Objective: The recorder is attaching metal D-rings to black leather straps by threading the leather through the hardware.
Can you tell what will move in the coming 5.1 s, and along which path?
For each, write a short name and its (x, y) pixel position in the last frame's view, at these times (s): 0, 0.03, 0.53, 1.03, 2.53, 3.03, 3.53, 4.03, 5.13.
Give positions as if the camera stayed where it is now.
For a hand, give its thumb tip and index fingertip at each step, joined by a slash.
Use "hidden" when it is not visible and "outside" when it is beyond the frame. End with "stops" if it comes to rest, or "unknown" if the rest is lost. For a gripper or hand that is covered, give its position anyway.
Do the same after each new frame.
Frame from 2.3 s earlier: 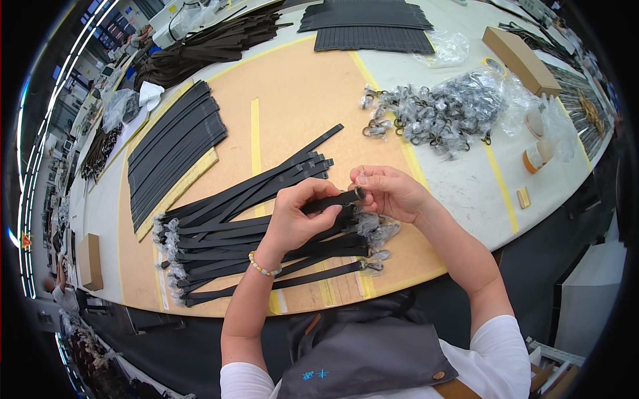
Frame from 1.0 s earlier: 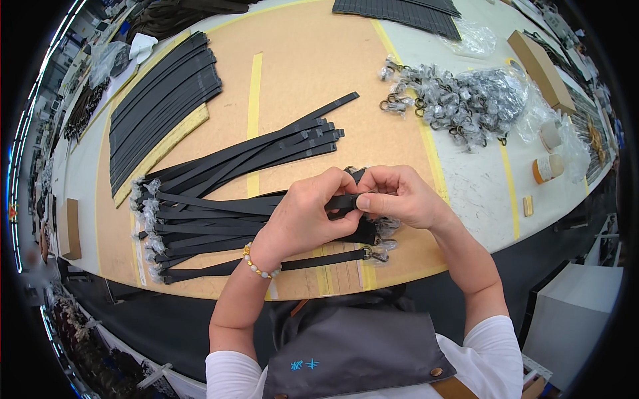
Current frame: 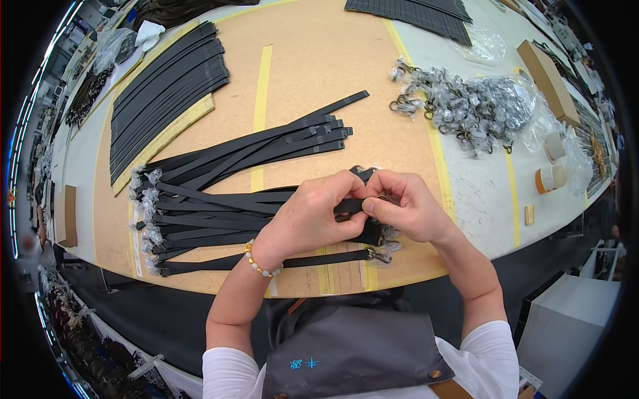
black leather strap: hidden hidden hidden hidden (219, 159) (240, 181) (241, 185) (244, 188) (243, 190)
plastic-wrapped metal D-ring clasp: hidden hidden hidden hidden (369, 138) (367, 164) (353, 185) (359, 185) (367, 177)
left hand: (362, 213)/(357, 198) (363, 214)/(358, 199) (360, 215)/(360, 201) (360, 217)/(353, 205) (310, 134)/(308, 125) (338, 179)/(336, 157) (340, 191)/(338, 174) (346, 197)/(345, 182) (340, 192)/(336, 178)
right hand: (365, 205)/(370, 206) (365, 204)/(370, 206) (364, 208)/(371, 213) (360, 209)/(378, 217) (377, 136)/(370, 135) (376, 157)/(365, 157) (368, 176)/(359, 165) (347, 194)/(344, 189) (349, 182)/(354, 186)

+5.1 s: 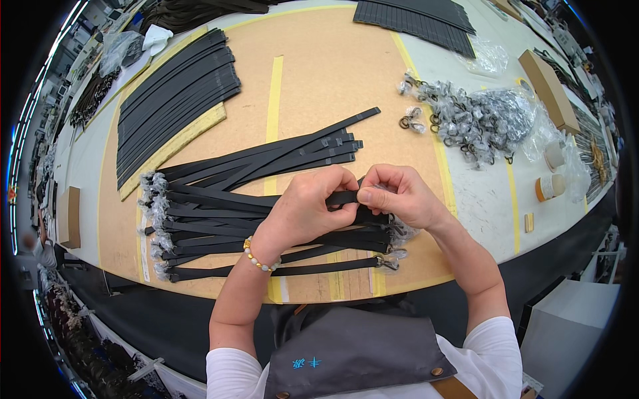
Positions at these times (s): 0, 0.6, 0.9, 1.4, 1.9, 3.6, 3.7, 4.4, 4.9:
black leather strap: (260, 200) (257, 202) (258, 199) (253, 199) (281, 191) hidden hidden hidden hidden
black leather strap: (280, 153) (280, 153) (280, 153) (280, 153) (304, 142) (272, 193) (268, 201) stops
plastic-wrapped metal D-ring clasp: (377, 190) (378, 194) (378, 197) (378, 203) (384, 190) hidden hidden hidden hidden
plastic-wrapped metal D-ring clasp: (414, 126) (414, 126) (414, 126) (414, 126) (414, 126) (376, 189) stops
left hand: (352, 204)/(349, 190) (355, 208)/(350, 193) (352, 206)/(348, 192) (343, 208)/(343, 196) (299, 136)/(299, 132) (367, 198)/(368, 183) (365, 199)/(370, 186) (362, 203)/(359, 188) (364, 204)/(360, 190)
right hand: (361, 194)/(365, 198) (356, 197)/(360, 201) (361, 193)/(359, 198) (358, 210)/(371, 215) (364, 191)/(379, 192) (391, 189)/(381, 176) (388, 196)/(379, 184) (375, 193)/(376, 197) (373, 196)/(377, 199)

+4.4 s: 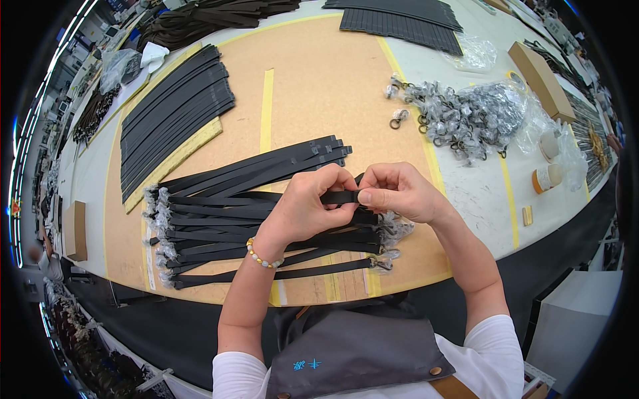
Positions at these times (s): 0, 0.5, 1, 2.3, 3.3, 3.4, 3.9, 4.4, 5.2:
black leather strap: (260, 202) (259, 203) (261, 203) (238, 203) (271, 201) (281, 196) (281, 196) hidden hidden
black leather strap: hidden hidden hidden hidden hidden (244, 172) (246, 171) (252, 195) (259, 202)
plastic-wrapped metal D-ring clasp: (363, 194) (363, 194) hidden (374, 180) (383, 193) (384, 194) (384, 194) hidden hidden
plastic-wrapped metal D-ring clasp: (398, 119) (398, 119) (398, 119) (398, 119) (398, 119) (398, 119) (371, 146) (358, 170) (354, 186)
left hand: (351, 206)/(347, 191) (353, 206)/(349, 193) (354, 206)/(351, 194) (323, 182)/(318, 182) (301, 157)/(292, 146) (303, 156)/(294, 144) (324, 154)/(323, 137) (341, 186)/(338, 167) (348, 198)/(346, 185)
right hand: (361, 195)/(364, 199) (360, 198)/(366, 201) (359, 197)/(365, 201) (357, 188)/(366, 185) (360, 209)/(357, 194) (369, 165)/(363, 157) (372, 150)/(373, 146) (368, 160)/(356, 158) (356, 178)/(348, 173)

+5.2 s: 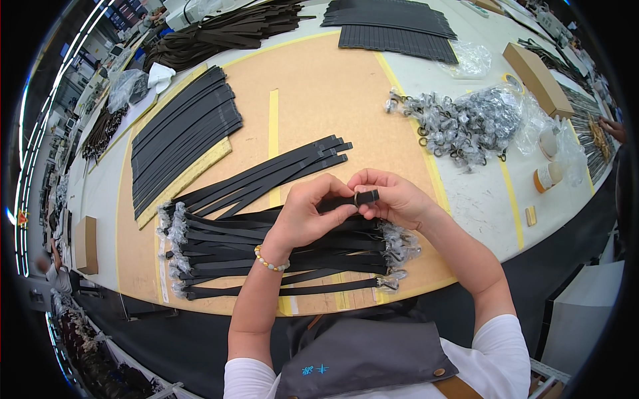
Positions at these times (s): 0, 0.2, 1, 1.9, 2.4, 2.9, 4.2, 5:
black leather strap: (270, 215) (267, 212) (268, 217) (269, 217) (269, 218) (269, 217) (275, 214) (291, 200)
plastic-wrapped metal D-ring clasp: (358, 199) (356, 189) (360, 204) (358, 201) (357, 202) hidden (363, 198) (376, 172)
left hand: (353, 210)/(351, 198) (348, 198)/(344, 184) (355, 215)/(350, 202) (349, 215)/(344, 204) (348, 216)/(344, 205) (351, 215)/(346, 204) (354, 203)/(347, 207) (308, 173)/(300, 167)
right hand: (360, 191)/(352, 186) (368, 182)/(356, 174) (357, 208)/(356, 208) (356, 205)/(358, 210) (355, 207)/(359, 211) (354, 210)/(358, 212) (360, 209)/(360, 203) (390, 154)/(388, 145)

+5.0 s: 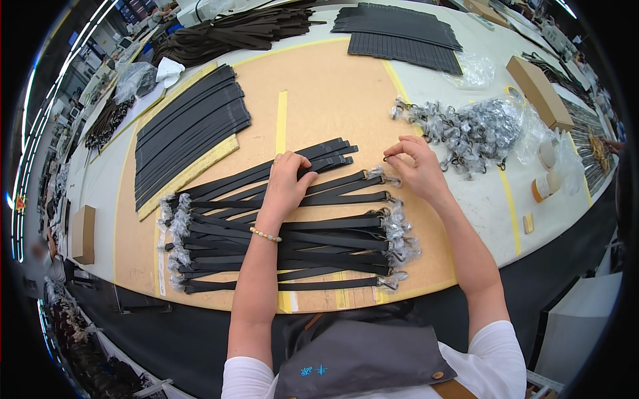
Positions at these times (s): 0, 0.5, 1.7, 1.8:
black leather strap: (255, 177) (248, 180) (266, 216) (268, 216)
plastic-wrapped metal D-ring clasp: (389, 158) (392, 156) (363, 203) (362, 201)
left hand: (313, 173)/(305, 166) (305, 160)/(299, 157) (354, 210)/(353, 194) (354, 209)/(351, 193)
right hand: (394, 159)/(392, 150) (392, 153)/(384, 145) (374, 191)/(366, 184) (373, 191)/(364, 184)

